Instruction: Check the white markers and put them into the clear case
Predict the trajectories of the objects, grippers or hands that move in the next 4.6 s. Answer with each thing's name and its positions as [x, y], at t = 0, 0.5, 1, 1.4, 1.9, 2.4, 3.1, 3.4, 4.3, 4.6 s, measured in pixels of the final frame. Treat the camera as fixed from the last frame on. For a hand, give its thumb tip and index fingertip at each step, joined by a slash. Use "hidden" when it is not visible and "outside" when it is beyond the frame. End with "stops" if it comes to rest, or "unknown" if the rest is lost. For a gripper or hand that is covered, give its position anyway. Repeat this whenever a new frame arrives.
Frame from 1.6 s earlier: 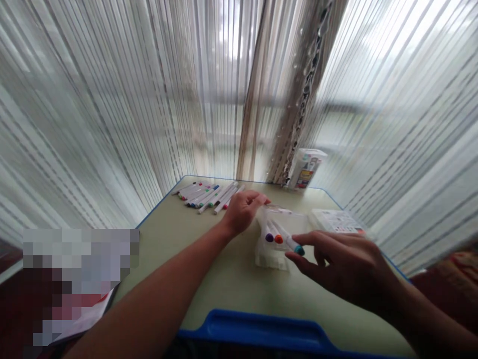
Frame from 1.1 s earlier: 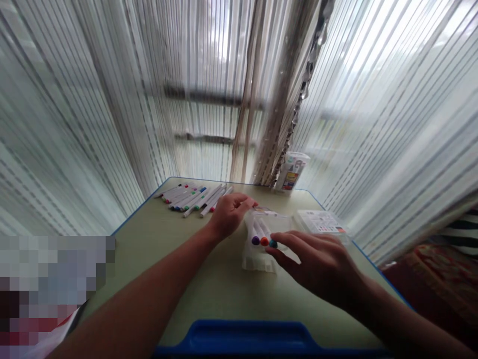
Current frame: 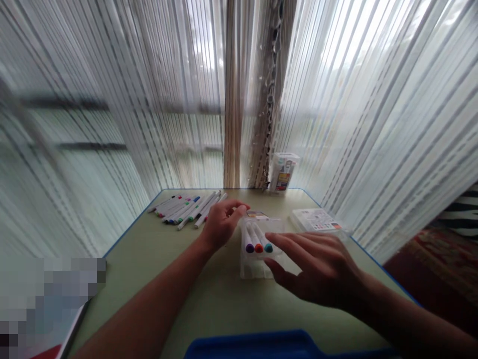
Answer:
white marker with reddish-pink end: [218, 202] [218, 203] [218, 204] [226, 208] [248, 189] [268, 197] [262, 200] stops
left hand: [246, 207]/[250, 211] [224, 202]/[226, 205] [215, 213]/[211, 211] [224, 215]/[218, 214] [233, 198]/[234, 197] [247, 203]/[249, 198] [250, 202]/[241, 200] [246, 203]/[244, 200] [242, 201]/[245, 199] [241, 201]/[244, 199]
right hand: [269, 260]/[267, 243] [301, 199]/[295, 207] [289, 203]/[287, 208] [286, 205]/[284, 209] [280, 186]/[277, 185] [296, 197]/[291, 196] [284, 206]/[282, 202] [286, 203]/[283, 201] stops

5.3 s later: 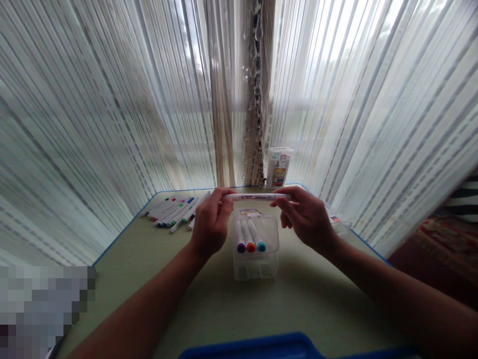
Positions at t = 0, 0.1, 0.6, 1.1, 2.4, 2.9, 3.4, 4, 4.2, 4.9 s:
left hand: [232, 201]/[236, 198] [231, 201]/[236, 198] [232, 200]/[236, 199] [232, 200]/[236, 199] [228, 198]/[234, 195] [233, 199]/[233, 199] [235, 201]/[234, 202] [238, 201]/[238, 205] [240, 203]/[239, 206] [242, 202]/[239, 204]
right hand: [278, 199]/[276, 198] [278, 200]/[276, 198] [277, 200]/[275, 197] [277, 200]/[275, 197] [286, 189]/[280, 190] [280, 192]/[278, 192] [278, 196]/[278, 194] [274, 202]/[275, 200] stops

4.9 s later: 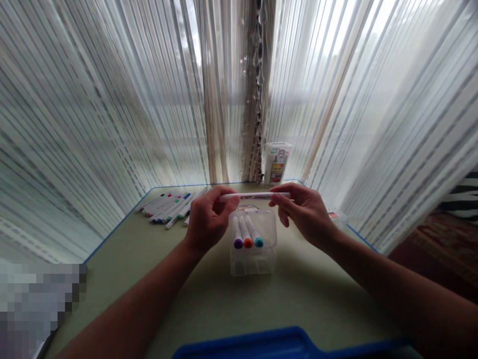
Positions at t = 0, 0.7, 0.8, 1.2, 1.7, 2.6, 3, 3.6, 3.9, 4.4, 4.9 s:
left hand: [238, 199]/[236, 201] [231, 194]/[236, 198] [236, 197]/[236, 200] [233, 196]/[236, 200] [238, 198]/[236, 201] [225, 190]/[234, 192] [222, 188]/[231, 187] [224, 188]/[229, 188] [239, 195]/[233, 193] [237, 191]/[235, 190] [221, 184]/[232, 185]
right hand: [272, 197]/[271, 194] [274, 195]/[271, 193] [272, 198]/[271, 194] [273, 195]/[271, 196] [270, 200]/[270, 196] [280, 187]/[273, 188] [284, 183]/[273, 184] [279, 188]/[275, 183] [275, 191]/[275, 189] [276, 187]/[276, 191] [285, 181]/[275, 184]

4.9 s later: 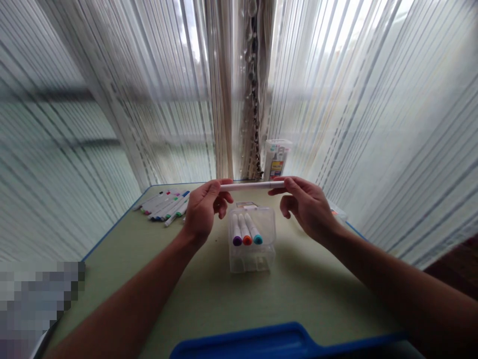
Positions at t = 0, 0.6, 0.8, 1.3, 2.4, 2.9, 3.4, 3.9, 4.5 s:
left hand: [222, 181]/[232, 182] [237, 188]/[233, 190] [242, 195]/[235, 194] [232, 187]/[234, 189] [239, 193]/[230, 192] [242, 196]/[236, 194] [237, 190]/[234, 196] [238, 191]/[236, 191] [227, 184]/[235, 183]
right hand: [285, 179]/[275, 182] [279, 185]/[277, 189] [275, 191]/[278, 191] [280, 184]/[276, 186] [276, 191]/[279, 187] [271, 198]/[276, 194] [275, 191]/[274, 194] [276, 191]/[273, 186] [283, 182]/[273, 179]

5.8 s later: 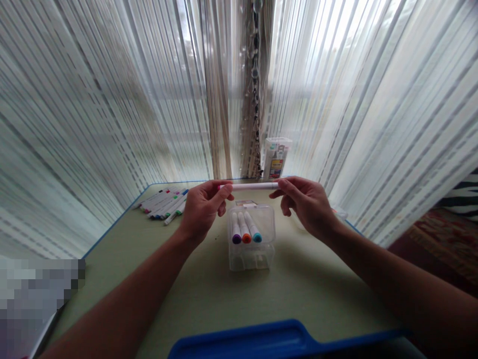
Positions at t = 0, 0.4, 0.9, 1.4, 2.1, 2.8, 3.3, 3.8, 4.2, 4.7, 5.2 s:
right hand: [280, 181]/[275, 186] [270, 196]/[275, 191] [272, 189]/[273, 191] [281, 181]/[273, 181] [287, 175]/[273, 180] [271, 192]/[273, 188] [272, 191]/[271, 188] [276, 187]/[270, 187] [276, 186]/[271, 186] [285, 178]/[276, 180] [290, 176]/[278, 179]

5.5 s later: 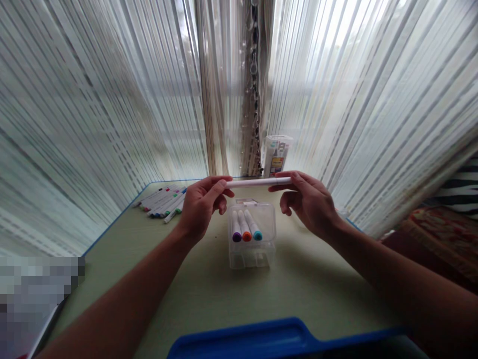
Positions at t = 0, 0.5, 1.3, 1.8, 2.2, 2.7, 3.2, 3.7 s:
left hand: [229, 183]/[233, 180] [237, 189]/[235, 186] [241, 191]/[234, 191] [234, 185]/[235, 182] [229, 183]/[234, 180] [227, 181]/[234, 180] [231, 183]/[233, 183] [237, 189]/[233, 189]
right hand: [290, 173]/[278, 178] [279, 179]/[276, 183] [273, 187]/[272, 187] [279, 180]/[273, 182] [284, 176]/[275, 178] [289, 173]/[275, 177] [287, 172]/[275, 181] [278, 179]/[276, 186]

